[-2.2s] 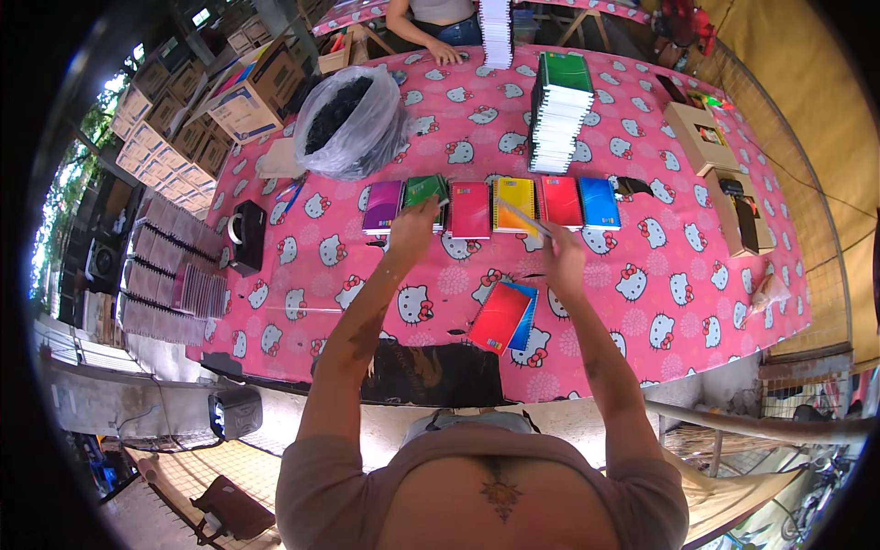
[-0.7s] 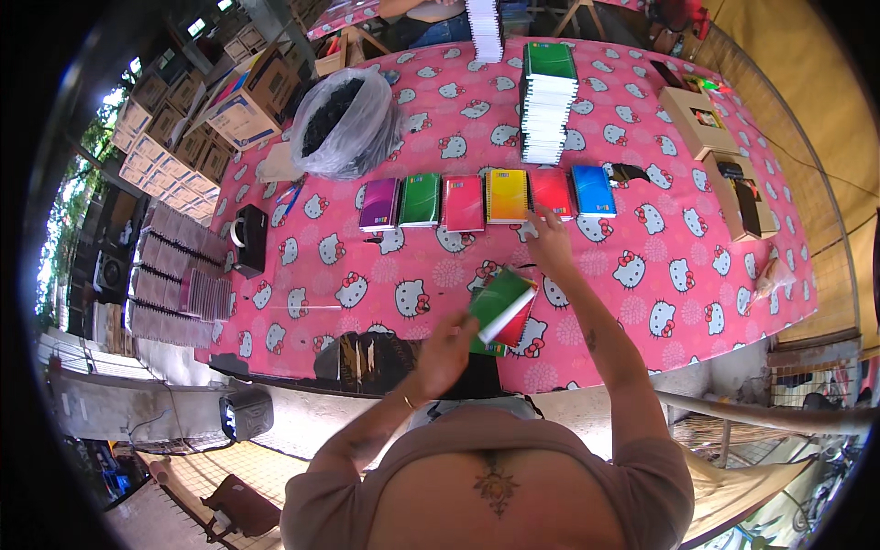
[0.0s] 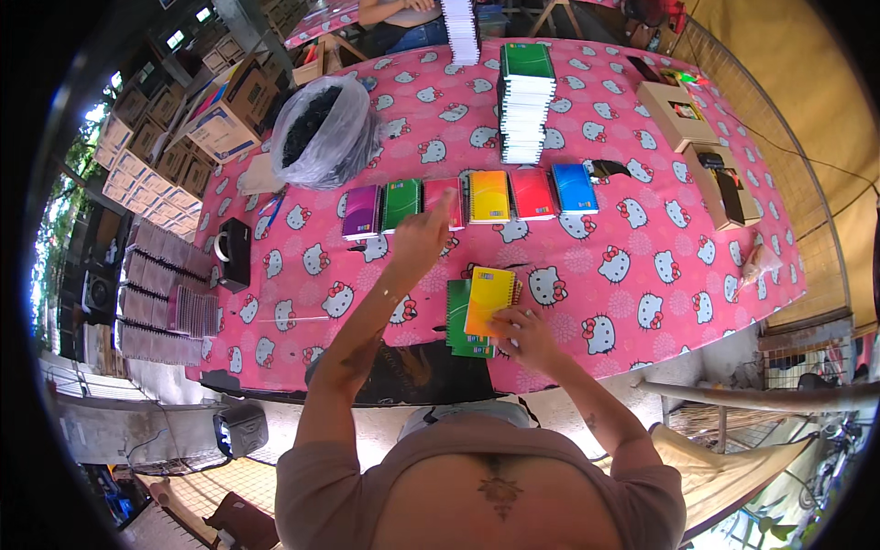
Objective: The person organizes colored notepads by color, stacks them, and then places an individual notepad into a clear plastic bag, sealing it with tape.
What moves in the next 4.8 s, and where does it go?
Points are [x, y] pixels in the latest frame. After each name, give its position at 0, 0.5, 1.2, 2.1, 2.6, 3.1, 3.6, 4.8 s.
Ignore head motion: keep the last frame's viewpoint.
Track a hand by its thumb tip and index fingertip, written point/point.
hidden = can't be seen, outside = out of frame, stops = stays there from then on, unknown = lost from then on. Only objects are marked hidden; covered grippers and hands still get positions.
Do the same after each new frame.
stack of colored spiral notepads: [474, 320] [474, 320] [466, 323] [339, 369] [361, 369] [370, 376] [340, 355] [290, 319]
green notepad: [459, 312] [459, 312] [448, 287] hidden hidden hidden hidden hidden
yellow notepad: [490, 301] [478, 284] [488, 277] hidden hidden hidden hidden hidden
pink notepad: [441, 201] [474, 328] hidden hidden hidden hidden hidden hidden
blue notepad: [573, 187] [553, 177] [489, 321] [378, 379] [378, 378] [364, 365] [349, 351] [292, 313]
purple notepad: [362, 210] [334, 218] [458, 322] hidden hidden hidden hidden hidden
left hand: [444, 229]/[446, 209] [387, 222]/[372, 220] [469, 337]/[439, 299] [381, 378]/[373, 329] [394, 379]/[378, 332] [391, 388]/[360, 338] [341, 344]/[327, 325] [268, 310]/[278, 317]
right hand: [502, 333]/[493, 318] [579, 208]/[578, 195] [497, 311]/[504, 304] [382, 378]/[413, 317] [377, 380]/[405, 332] [387, 374]/[401, 335] [373, 359]/[384, 330] [322, 313]/[329, 306]

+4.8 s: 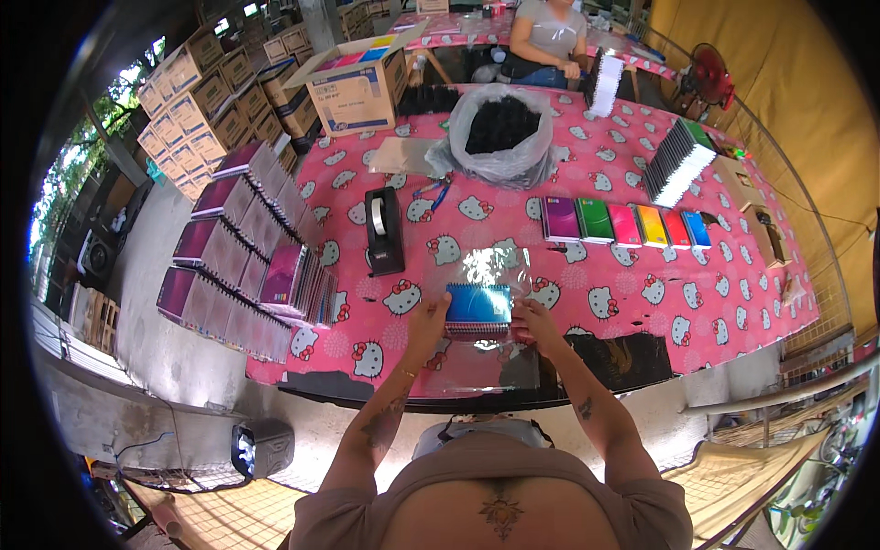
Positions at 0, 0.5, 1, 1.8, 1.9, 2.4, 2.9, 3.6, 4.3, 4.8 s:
clear plastic wrapping sheet: [480, 319] [479, 318] [479, 315] [479, 286] [480, 286] [483, 287] [482, 290] [480, 297] [476, 302] [472, 303]
left hand: [447, 296]/[442, 309] [443, 374]/[444, 365] [445, 370]/[445, 364] [427, 310]/[432, 313] [430, 298]/[434, 300] [477, 259]/[476, 253] [472, 260]/[474, 250] [481, 312]/[481, 308] [459, 325]/[456, 304] [378, 248]/[377, 248]
right hand: [517, 306]/[514, 302] [510, 371]/[506, 363] [506, 368]/[505, 360] [472, 340]/[470, 315] [466, 346]/[465, 318] [472, 345]/[468, 318] [473, 348]/[466, 319] [469, 345]/[470, 320] [486, 329]/[488, 303] [489, 333]/[488, 308]

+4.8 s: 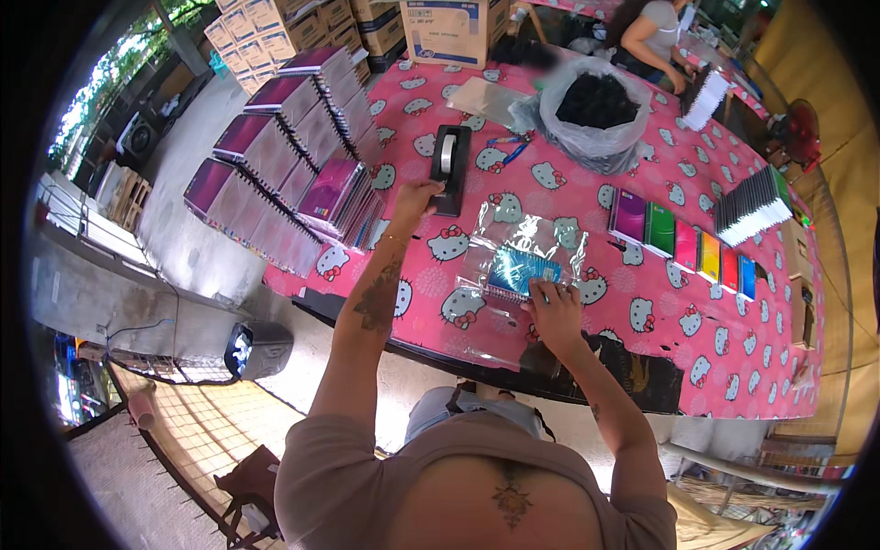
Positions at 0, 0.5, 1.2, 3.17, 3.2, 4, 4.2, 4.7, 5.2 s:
left hand: [443, 185]/[441, 184] [467, 230]/[462, 232] [528, 301]/[530, 285] [532, 251]/[540, 249] [532, 251]/[541, 248] [518, 251]/[527, 248] [528, 256]/[536, 253] [529, 243]/[526, 206] [518, 246]/[521, 237]
right hand: [528, 307]/[536, 282] [528, 307]/[536, 284] [530, 258]/[534, 244] [535, 305]/[537, 268] [533, 304]/[536, 267] [566, 264]/[564, 249] [532, 273]/[531, 252] [533, 265]/[530, 239] [526, 229]/[522, 215]

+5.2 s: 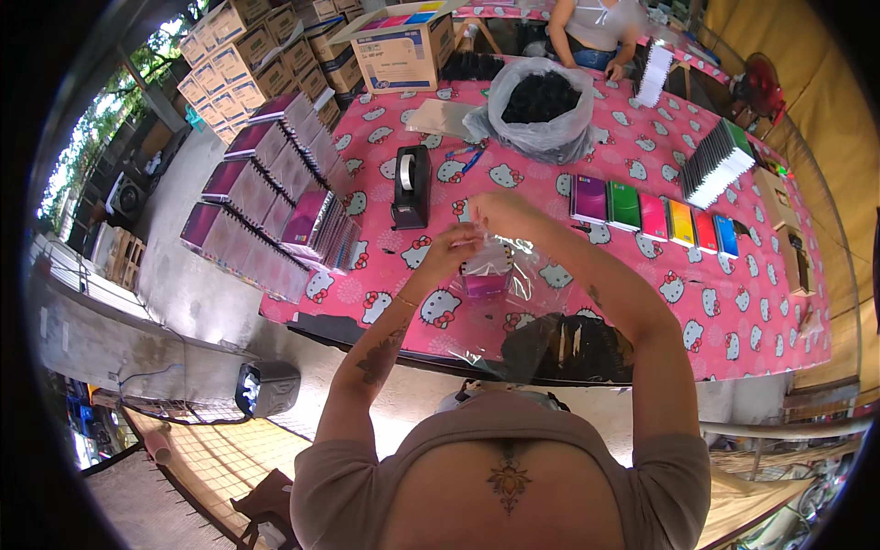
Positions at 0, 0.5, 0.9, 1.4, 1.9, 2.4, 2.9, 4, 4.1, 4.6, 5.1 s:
stack of colored spiral notepads: [485, 272] [489, 275] [486, 277] [481, 272] [485, 272] [483, 274] [485, 284] [495, 287] [491, 288] [489, 286] [502, 289]
clear plastic wrapping sheet: [487, 261] [488, 268] [487, 270] [482, 265] [485, 265] [482, 265] [488, 282] [492, 278] [489, 281] [488, 278] [504, 277]
left hand: [479, 243]/[482, 235] [483, 283]/[489, 247] [482, 260]/[483, 245] [403, 203]/[397, 202] [398, 219]/[394, 220] [487, 253]/[484, 256] [498, 273]/[484, 236] [409, 205]/[408, 209] [404, 213]/[403, 216] [472, 269]/[480, 256] [492, 269]/[498, 263]
right hand: [483, 226]/[478, 214] [498, 278]/[489, 253] [496, 267]/[493, 247] [493, 258]/[501, 239] [497, 259]/[506, 242] [498, 262]/[506, 243] [500, 313]/[500, 298] [484, 293]/[487, 282] [480, 293]/[483, 283] [477, 291]/[479, 267] [514, 319]/[517, 284]

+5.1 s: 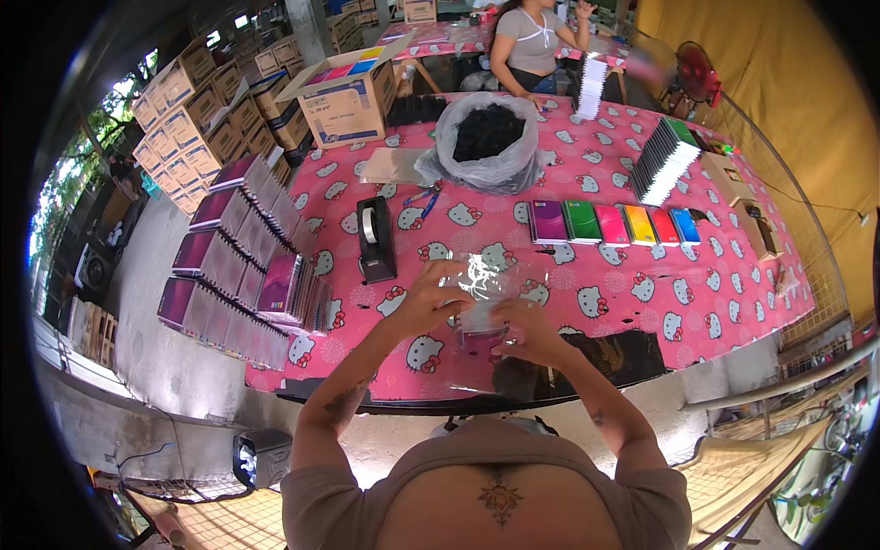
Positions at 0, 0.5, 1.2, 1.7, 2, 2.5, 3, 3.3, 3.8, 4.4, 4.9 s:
stack of colored spiral notepads: [480, 326] [475, 327] [477, 327] [477, 333] [477, 329] [476, 322] [474, 325] [478, 320] [470, 320] [285, 268] [275, 282]
clear plastic wrapping sheet: [480, 313] [476, 317] [477, 316] [478, 324] [478, 320] [476, 315] [472, 318] [478, 313] [470, 314] [285, 268] [275, 282]
purple notepad: hidden hidden hidden hidden hidden hidden hidden hidden hidden [278, 260] [263, 269]
left hand: [466, 309]/[471, 301] [486, 306]/[480, 259] [464, 310]/[467, 297] [470, 330]/[477, 308] [472, 307]/[471, 298] [427, 276]/[419, 264] [360, 273]/[363, 273] [447, 278]/[438, 272] [473, 290]/[469, 287] [266, 284]/[280, 300] [456, 344]/[442, 312]
right hand: [497, 352]/[493, 318] [489, 328]/[481, 305] [472, 311]/[467, 280] [484, 330]/[482, 313] [483, 317]/[488, 297] [485, 305]/[491, 286] [484, 306]/[489, 290] [488, 304]/[494, 287] [483, 304]/[489, 284] [496, 360]/[505, 318] [471, 348]/[476, 310]

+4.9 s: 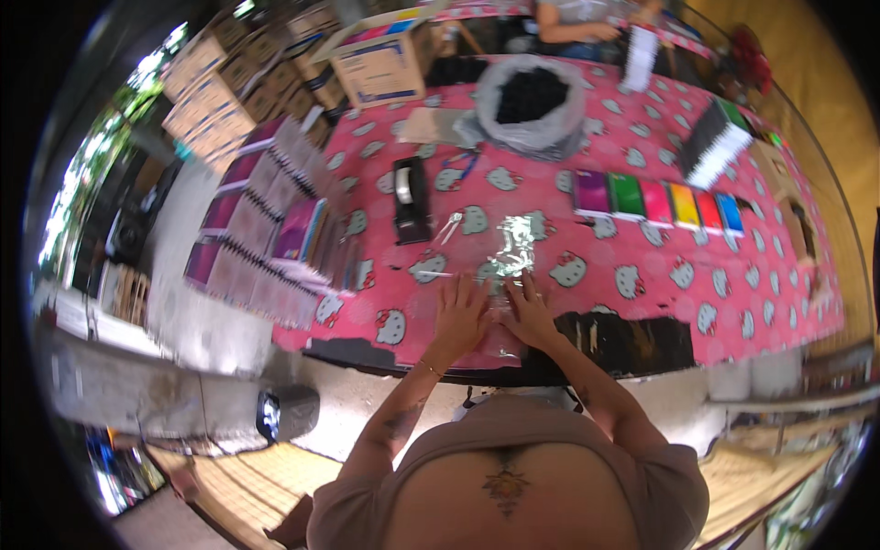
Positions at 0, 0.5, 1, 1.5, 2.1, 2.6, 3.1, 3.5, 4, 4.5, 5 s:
blue notepad: [729, 212] [729, 212] [729, 216] [712, 287] [720, 275] [727, 263] [727, 263] hidden hidden hidden hidden
red notepad: [707, 209] [707, 209] [708, 210] [695, 285] [683, 284] hidden hidden hidden hidden hidden hidden
yellow notepad: [683, 205] [683, 205] [683, 205] [683, 205] [739, 270] [792, 275] [792, 275] [792, 275] hidden hidden hidden
green notepad: [626, 195] [626, 195] [626, 195] [626, 195] [719, 246] [767, 260] [767, 260] [767, 260] [767, 260] hidden hidden
yellow notepad: hidden hidden hidden hidden [710, 204] [707, 202] [742, 269] [745, 260] stops
pink notepad: [656, 201] [656, 201] [656, 201] [656, 201] [656, 201] [669, 198] [762, 266] [792, 256] [792, 256] [792, 256] hidden
blue notepad: hidden hidden hidden [741, 213] [741, 213] [741, 213] [741, 213] [728, 212] [742, 269] [710, 305] [707, 309]
green notepad: hidden hidden hidden hidden [676, 190] [676, 190] [676, 190] [676, 190] [680, 193] [728, 282] [712, 281]
purple notepad: [591, 191] [591, 191] [591, 191] [591, 191] [591, 191] [591, 191] [591, 191] [591, 191] [591, 191] [591, 191] [573, 192]
left hand: [488, 312]/[476, 279] [630, 277]/[629, 248] [702, 233]/[709, 223] [679, 307]/[689, 290] [678, 226]/[670, 219] [653, 225]/[655, 210] [697, 313]/[701, 296] [647, 226]/[652, 209] [628, 213]/[631, 201] [688, 290]/[677, 276] [568, 201]/[544, 200]
right hand: [504, 318]/[512, 279] [706, 243]/[718, 227] [735, 227]/[739, 215] [702, 287]/[703, 271] [710, 271]/[707, 261] [688, 228]/[685, 213] [709, 296]/[711, 282] [722, 231]/[723, 218] [731, 257]/[734, 252] [700, 283]/[702, 267] [695, 292]/[703, 274]

